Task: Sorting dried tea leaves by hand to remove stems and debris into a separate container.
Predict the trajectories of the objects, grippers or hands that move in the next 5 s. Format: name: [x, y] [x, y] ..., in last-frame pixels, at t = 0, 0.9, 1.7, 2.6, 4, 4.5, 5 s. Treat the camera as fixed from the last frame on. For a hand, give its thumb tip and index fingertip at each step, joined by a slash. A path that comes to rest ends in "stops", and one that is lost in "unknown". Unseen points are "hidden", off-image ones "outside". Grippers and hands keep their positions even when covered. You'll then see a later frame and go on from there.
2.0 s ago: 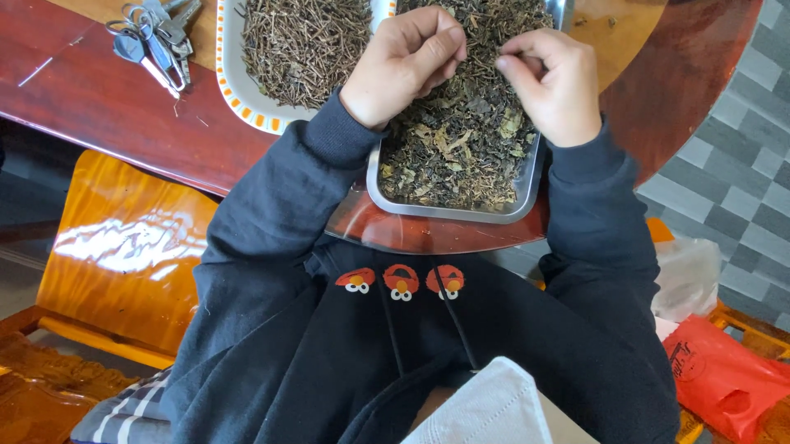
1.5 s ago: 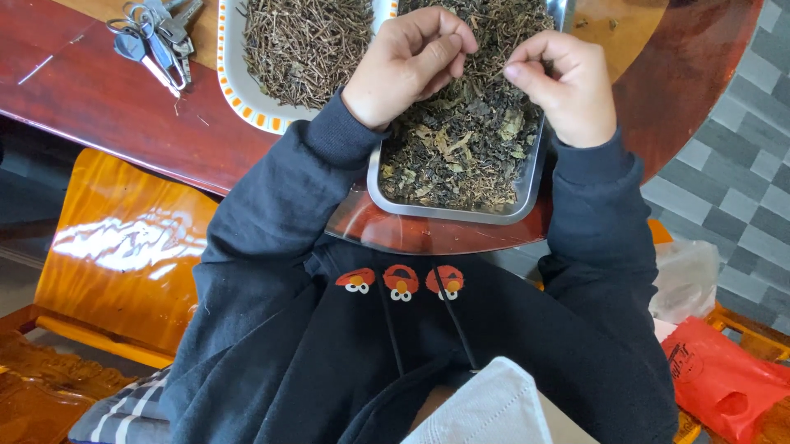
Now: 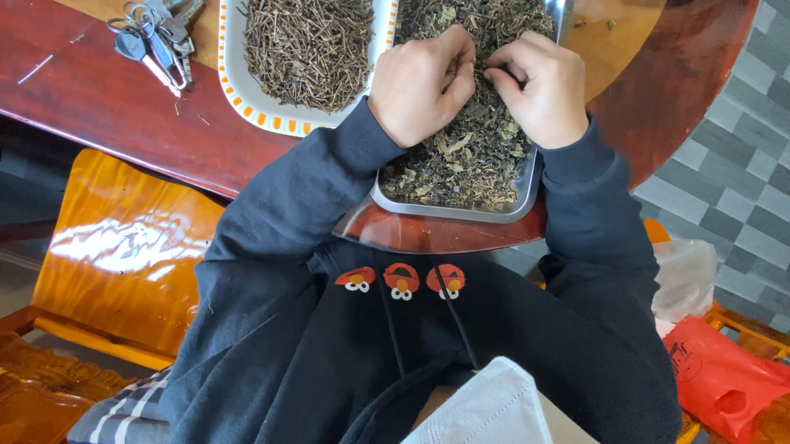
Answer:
left hand: [465, 66]/[462, 65] [460, 70]/[459, 74] [461, 76]/[459, 79] [455, 49]/[456, 59] [457, 34]/[463, 51] stops
right hand: [492, 65]/[492, 69] [535, 59]/[537, 53] [497, 64]/[499, 65] [554, 37]/[556, 39] [513, 67]/[515, 77] [507, 78]/[510, 82] [623, 1]/[596, 15]

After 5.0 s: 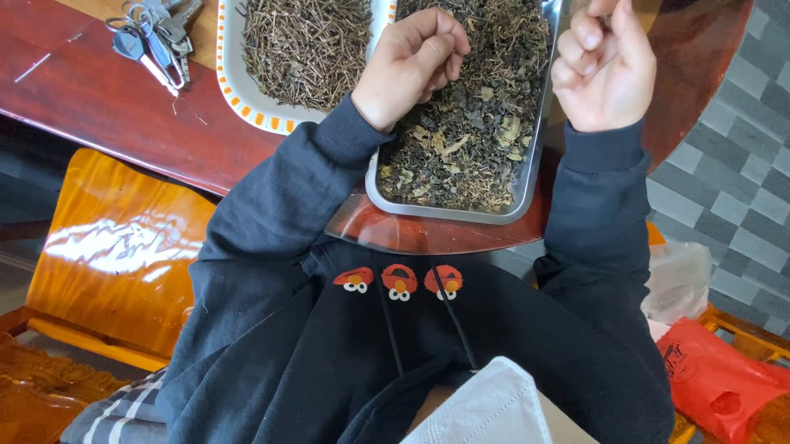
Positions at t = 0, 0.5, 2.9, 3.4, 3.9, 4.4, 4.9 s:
right hand: [621, 5]/[594, 18] [526, 87]/[535, 85] [530, 35]/[520, 34] outside [524, 3]/outside [505, 35]/[507, 35] [518, 20]/[514, 11]

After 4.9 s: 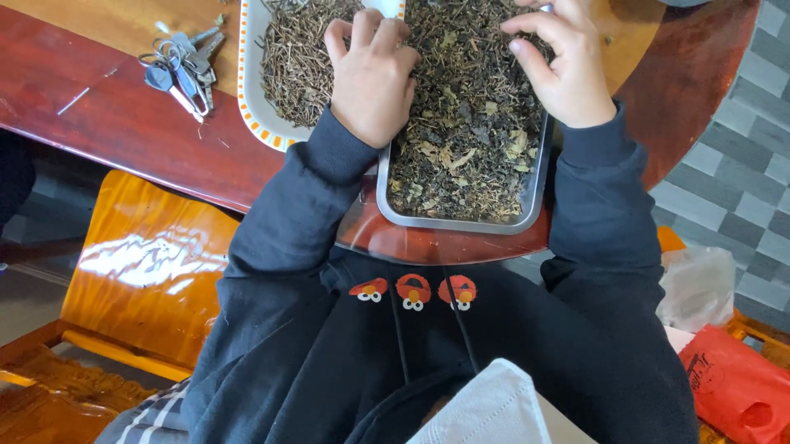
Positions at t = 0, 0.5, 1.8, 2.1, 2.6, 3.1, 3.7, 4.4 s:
left hand: [407, 77]/[409, 62] [419, 58]/[416, 62] [474, 97]/[467, 104] [466, 81]/[475, 95] [452, 76]/[462, 77] [450, 60]/[471, 89] [444, 55]/[463, 85] [450, 61]/[466, 75]
right hand: [512, 36]/[508, 28] outside/[609, 31] [510, 69]/[512, 61] [506, 100]/[517, 81] [507, 71]/[517, 74] [499, 68]/[498, 64] [499, 73]/[503, 79] [518, 49]/[520, 50]

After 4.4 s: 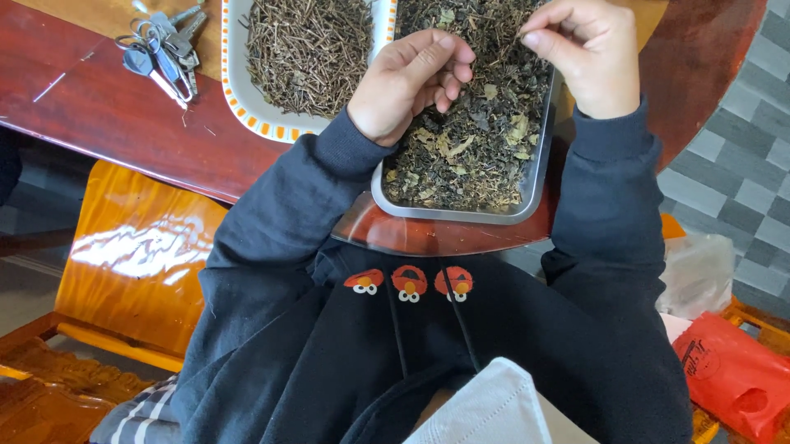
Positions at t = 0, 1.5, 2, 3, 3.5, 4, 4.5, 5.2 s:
right hand: [524, 30]/[526, 30] [514, 12]/[511, 17] [536, 12]/[539, 10] [540, 15]/[543, 17] [547, 22]/[542, 8] outside [496, 42]/[506, 26] [522, 26]/[526, 30]

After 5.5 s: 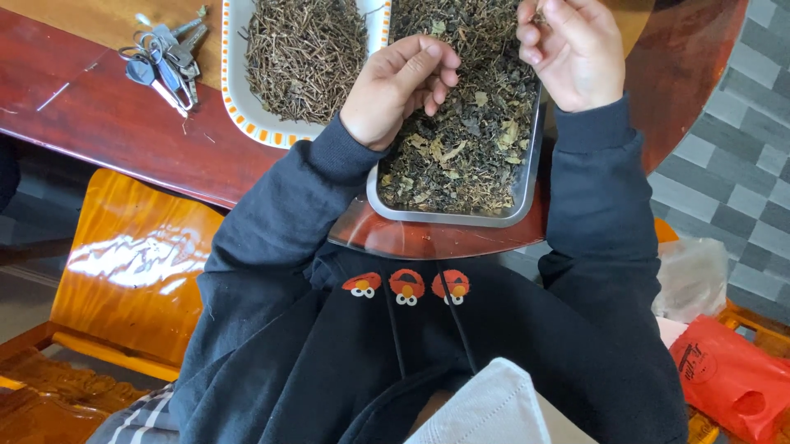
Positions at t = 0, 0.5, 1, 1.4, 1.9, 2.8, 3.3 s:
left hand: [438, 50]/[454, 64] [438, 50]/[454, 64] [436, 50]/[454, 63] [435, 49]/[452, 64] [435, 47]/[452, 63] [462, 95]/[458, 92] [453, 82]/[450, 82]
right hand: [545, 3]/[540, 10] [539, 15]/[535, 11] [499, 53]/[502, 57] [502, 74]/[501, 53] [498, 54]/[498, 53] [468, 81]/[470, 79] [487, 66]/[486, 52]

